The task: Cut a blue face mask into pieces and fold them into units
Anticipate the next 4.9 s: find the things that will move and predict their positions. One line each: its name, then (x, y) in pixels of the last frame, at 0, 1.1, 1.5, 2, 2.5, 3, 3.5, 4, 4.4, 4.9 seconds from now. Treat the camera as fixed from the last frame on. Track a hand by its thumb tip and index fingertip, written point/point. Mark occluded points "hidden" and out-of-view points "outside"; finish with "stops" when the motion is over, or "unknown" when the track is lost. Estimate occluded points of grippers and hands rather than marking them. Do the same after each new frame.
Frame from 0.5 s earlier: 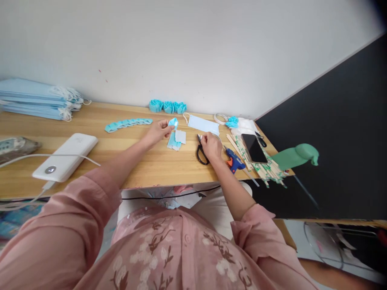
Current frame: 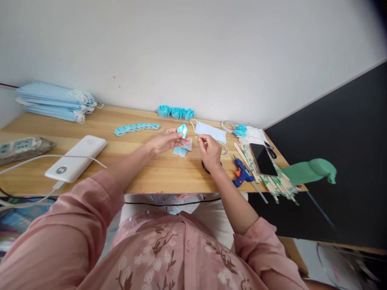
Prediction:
small white piece of tape: (198, 139) (189, 136) (188, 128) (187, 117) (187, 118) (188, 119) (190, 117) (181, 138) (181, 137) hidden
left hand: (184, 135)/(184, 136) (184, 134)/(183, 136) (181, 129)/(179, 132) (181, 129)/(177, 133) (183, 133)/(180, 135) (182, 131)/(180, 136) (180, 132)/(176, 136) (181, 134)/(176, 139) stops
right hand: (200, 139)/(198, 139) (192, 135)/(189, 134) (204, 124)/(201, 128) (180, 132)/(187, 118) (180, 133)/(187, 120) (181, 136)/(188, 120) (184, 134)/(190, 120) (181, 139)/(182, 140) stops

